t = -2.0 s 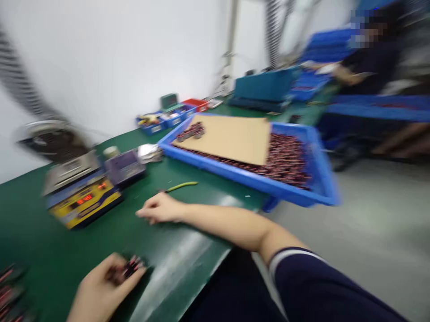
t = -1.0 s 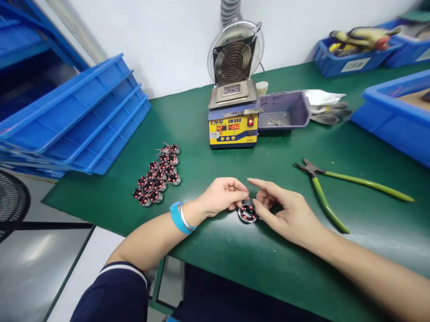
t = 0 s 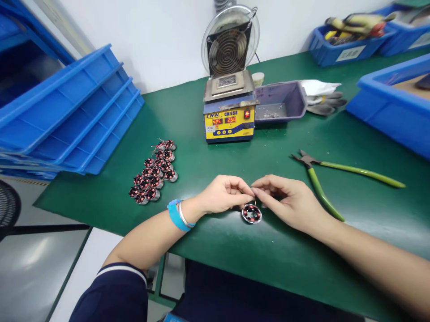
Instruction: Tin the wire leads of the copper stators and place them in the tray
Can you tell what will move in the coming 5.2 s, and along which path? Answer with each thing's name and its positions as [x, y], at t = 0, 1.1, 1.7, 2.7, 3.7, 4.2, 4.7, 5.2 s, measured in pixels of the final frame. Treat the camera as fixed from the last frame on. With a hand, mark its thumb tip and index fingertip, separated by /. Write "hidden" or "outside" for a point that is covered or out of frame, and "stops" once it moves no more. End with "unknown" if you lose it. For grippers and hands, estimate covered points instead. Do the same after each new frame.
copper-wound stator: [251, 213] [251, 210] [251, 211] [250, 210] [247, 219] stops
left hand: [259, 199]/[251, 195] [261, 188]/[254, 190] [260, 190]/[254, 192] [265, 186]/[254, 190] [264, 203]/[256, 202] stops
right hand: [253, 188]/[251, 189] [258, 186]/[256, 189] [261, 188]/[257, 192] [266, 191]/[257, 189] [261, 202]/[262, 203] [258, 194]/[264, 208] [264, 201]/[258, 203] [268, 203]/[258, 204]

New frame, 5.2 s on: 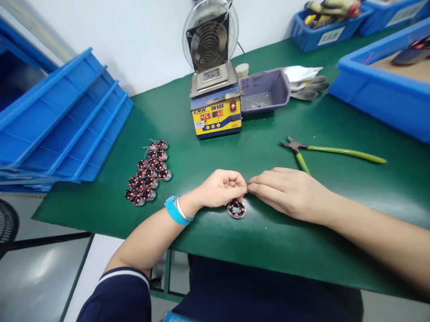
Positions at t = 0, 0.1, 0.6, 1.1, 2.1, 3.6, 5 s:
copper-wound stator: [236, 208] [237, 209] [235, 209] [243, 194] [225, 34] [227, 29] hidden
left hand: [252, 192]/[245, 191] [252, 193]/[245, 192] [252, 192]/[244, 193] [236, 160]/[229, 169] [242, 171]/[235, 168] [241, 171]/[235, 167] [179, 179]/[166, 160]
right hand: [257, 191]/[249, 193] [252, 190]/[251, 197] [255, 191]/[252, 196] [239, 201]/[241, 192] [208, 31]/[225, 44] [216, 13]/[215, 34] unknown

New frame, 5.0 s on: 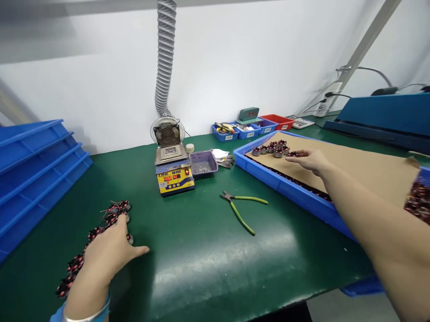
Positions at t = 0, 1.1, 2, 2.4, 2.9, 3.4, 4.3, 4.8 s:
copper-wound stator: [128, 239] [183, 234] [196, 231] [195, 239] [197, 240] [193, 235] [190, 237] [192, 239]
left hand: [143, 242]/[129, 222] [187, 235]/[183, 231] [196, 242]/[192, 250] [195, 228]/[194, 230] [176, 215]/[169, 224] [195, 239]/[190, 234] [198, 243]/[188, 235] [194, 245]/[193, 236]

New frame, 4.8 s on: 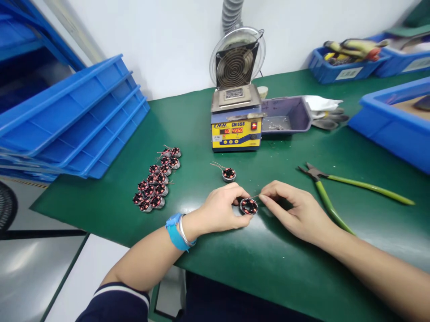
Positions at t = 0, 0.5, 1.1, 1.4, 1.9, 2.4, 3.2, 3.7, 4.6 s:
copper-wound stator: [248, 207] [248, 205] [250, 208] [248, 214] [248, 215] [252, 219] [249, 219] [249, 219] [251, 222]
left hand: [251, 215]/[251, 204] [256, 214]/[245, 203] [259, 218]/[246, 205] [259, 223]/[245, 207] [250, 192]/[245, 197] [264, 232]/[251, 213] [254, 205]/[249, 202] [256, 203]/[247, 202] [257, 209]/[250, 205]
right hand: [263, 195]/[263, 203] [254, 200]/[253, 204] [247, 196]/[254, 200] [265, 185]/[270, 188] [245, 214]/[250, 215] [251, 196]/[256, 201] [257, 204]/[245, 190] [258, 205]/[246, 190] [254, 209]/[247, 197]

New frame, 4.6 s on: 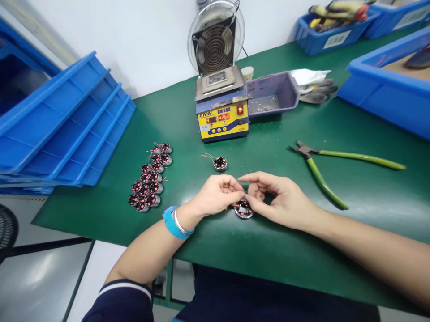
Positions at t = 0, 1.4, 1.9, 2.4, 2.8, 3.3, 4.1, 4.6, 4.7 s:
copper-wound stator: [243, 208] hidden hidden [258, 210] [246, 205] stops
right hand: [244, 195]/[238, 184] [246, 193]/[240, 183] [245, 196]/[246, 195] [257, 188]/[255, 187] [259, 184]/[258, 183] [245, 180]/[245, 183] [251, 182]/[249, 185] [252, 182]/[249, 187] [252, 183]/[251, 189]

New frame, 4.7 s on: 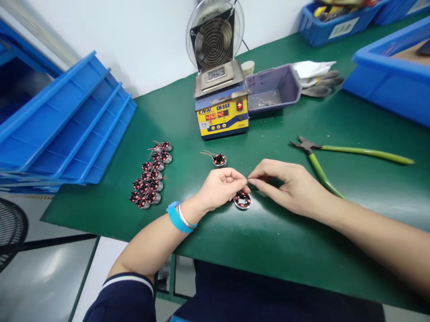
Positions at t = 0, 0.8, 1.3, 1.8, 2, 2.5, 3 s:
left hand: [252, 179]/[245, 183] [249, 177]/[243, 181] [249, 178]/[243, 183] [252, 181]/[244, 185] [252, 181]/[243, 185] [259, 185]/[246, 188] [254, 185]/[245, 187]
right hand: [251, 179]/[250, 185] [253, 179]/[246, 179] [253, 182]/[248, 184] [252, 183]/[246, 185] [252, 184]/[248, 188] [246, 183]/[254, 194] [246, 180]/[253, 192]

